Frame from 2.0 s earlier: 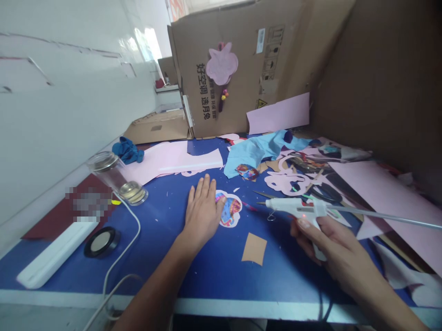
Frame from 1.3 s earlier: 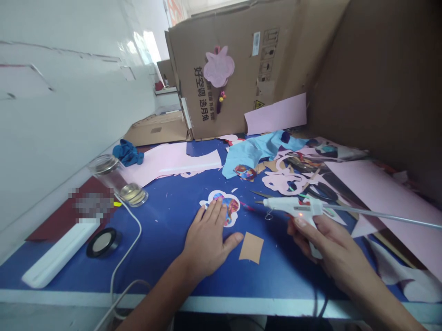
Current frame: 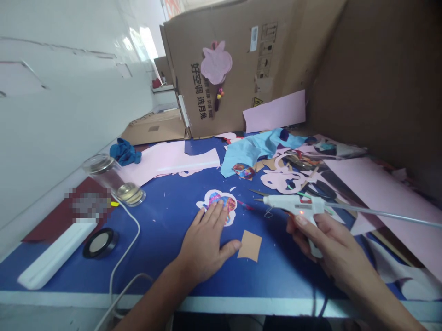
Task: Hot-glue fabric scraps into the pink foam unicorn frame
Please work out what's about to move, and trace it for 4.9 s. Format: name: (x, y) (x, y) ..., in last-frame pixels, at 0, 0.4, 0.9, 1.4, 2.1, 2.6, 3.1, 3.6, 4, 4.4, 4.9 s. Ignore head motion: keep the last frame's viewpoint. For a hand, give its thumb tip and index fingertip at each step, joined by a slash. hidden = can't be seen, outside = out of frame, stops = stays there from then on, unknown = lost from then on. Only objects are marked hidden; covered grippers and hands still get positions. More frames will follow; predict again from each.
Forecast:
left hand: (239, 240)/(230, 206) (245, 233)/(234, 202) (249, 233)/(236, 201) (246, 226)/(235, 201) (243, 242)/(232, 206) (244, 250)/(231, 210) (245, 227)/(234, 198) (234, 230)/(224, 201) (226, 224)/(214, 196) (234, 235)/(224, 204) (244, 227)/(233, 199)

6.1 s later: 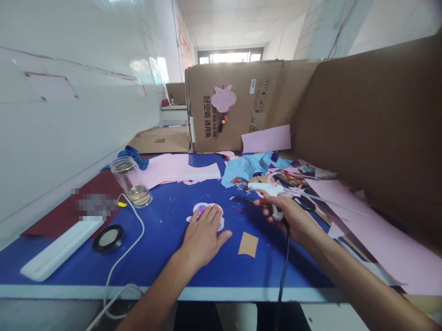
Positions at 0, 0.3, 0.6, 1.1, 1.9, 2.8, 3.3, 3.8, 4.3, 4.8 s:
white hot glue gun: (268, 190) (240, 191) (215, 189) (199, 191) (174, 193) stops
pink foam frame filled with fabric: (207, 214) (200, 223) (192, 228) (194, 240) (192, 235) (199, 238) (198, 238) (226, 191) (237, 175) (238, 181)
left hand: (230, 231)/(225, 210) (219, 240)/(221, 221) (201, 235)/(203, 219) (179, 220)/(180, 208) (189, 251)/(199, 243) (197, 272)/(205, 255) (200, 275)/(205, 256) (207, 185)/(196, 180) (235, 176)/(231, 182) (236, 179)/(232, 185)
right hand: (261, 195)/(258, 201) (233, 199)/(233, 198) (207, 195)/(206, 195) unknown

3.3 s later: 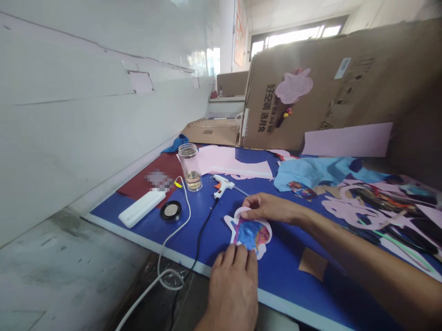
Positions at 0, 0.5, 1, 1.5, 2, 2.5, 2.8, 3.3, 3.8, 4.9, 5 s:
pink foam frame filled with fabric: (249, 233) (291, 193) (306, 177) (305, 184) (307, 190) (308, 194) (310, 199) (304, 202) (303, 196) (304, 184) (304, 181)
left hand: (249, 269)/(255, 252) (267, 181)/(250, 173) (305, 178)/(295, 183) (305, 181)/(294, 187) (308, 189)/(298, 192) (310, 190)/(300, 195) (312, 193)/(303, 198) (309, 188)/(299, 193) (307, 187)/(294, 195) (306, 184)/(291, 189) (305, 183)/(291, 188)
right hand: (239, 217)/(248, 217) (310, 182)/(315, 186) (316, 179)/(315, 174) (311, 186)/(309, 178) (308, 187)/(311, 177) (308, 188)/(310, 173) (311, 185)/(312, 172) (309, 186)/(307, 176) (307, 192)/(304, 180) stops

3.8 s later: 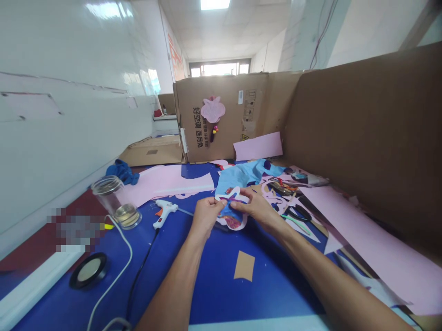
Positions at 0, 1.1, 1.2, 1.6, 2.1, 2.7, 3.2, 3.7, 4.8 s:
pink foam frame filled with fabric: (231, 208) (231, 196) (231, 193) (230, 196) (232, 200) (230, 205) (235, 212) (237, 214) (235, 205)
right hand: (231, 204)/(231, 191) (232, 201)/(233, 192) (232, 202)/(233, 193) (233, 199)/(235, 188) (237, 195)/(239, 185) (234, 201)/(234, 188) (234, 200)/(234, 188) (236, 196)/(235, 188) (237, 198)/(237, 188)

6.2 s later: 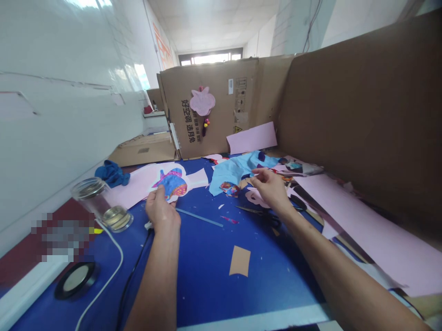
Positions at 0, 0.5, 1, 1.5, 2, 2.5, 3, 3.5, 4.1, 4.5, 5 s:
pink foam frame filled with fabric: (171, 183) (187, 185) (199, 185) (203, 188) (204, 191) (212, 196) (220, 201) (227, 202) stops
hollow pink foam unicorn outline: (256, 197) (256, 197) (262, 191) (259, 189) (257, 188) (231, 199) (207, 201) (228, 196) (233, 195) (229, 197) (228, 199)
red and blue patterned fabric scrap: (230, 188) (226, 187) (237, 220) stops
left hand: (164, 182)/(162, 189) (180, 181)/(177, 189) (195, 182)/(191, 190) (199, 183)/(196, 191) (200, 184)/(197, 192) (207, 188)/(206, 195) (218, 193)/(216, 195) (223, 198)/(222, 194) stops
right hand: (250, 178)/(250, 173) (228, 190)/(231, 185) (267, 184)/(267, 180) unknown

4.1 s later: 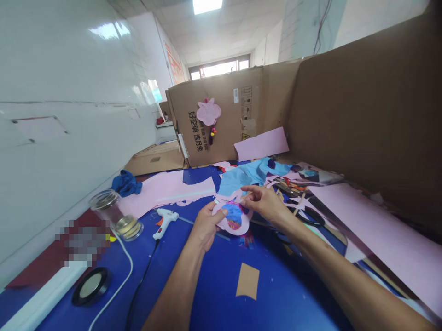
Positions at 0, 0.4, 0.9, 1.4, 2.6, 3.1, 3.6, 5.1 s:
pink foam frame filled with fabric: (233, 215) (232, 217) (232, 218) (231, 218) (229, 204) (230, 205) stops
hollow pink foam unicorn outline: (232, 215) (230, 217) (231, 218) (231, 217) (229, 204) stops
left hand: (230, 208)/(228, 202) (231, 211)/(227, 204) (230, 210)/(227, 204) (227, 207)/(226, 208) (223, 204)/(222, 204) stops

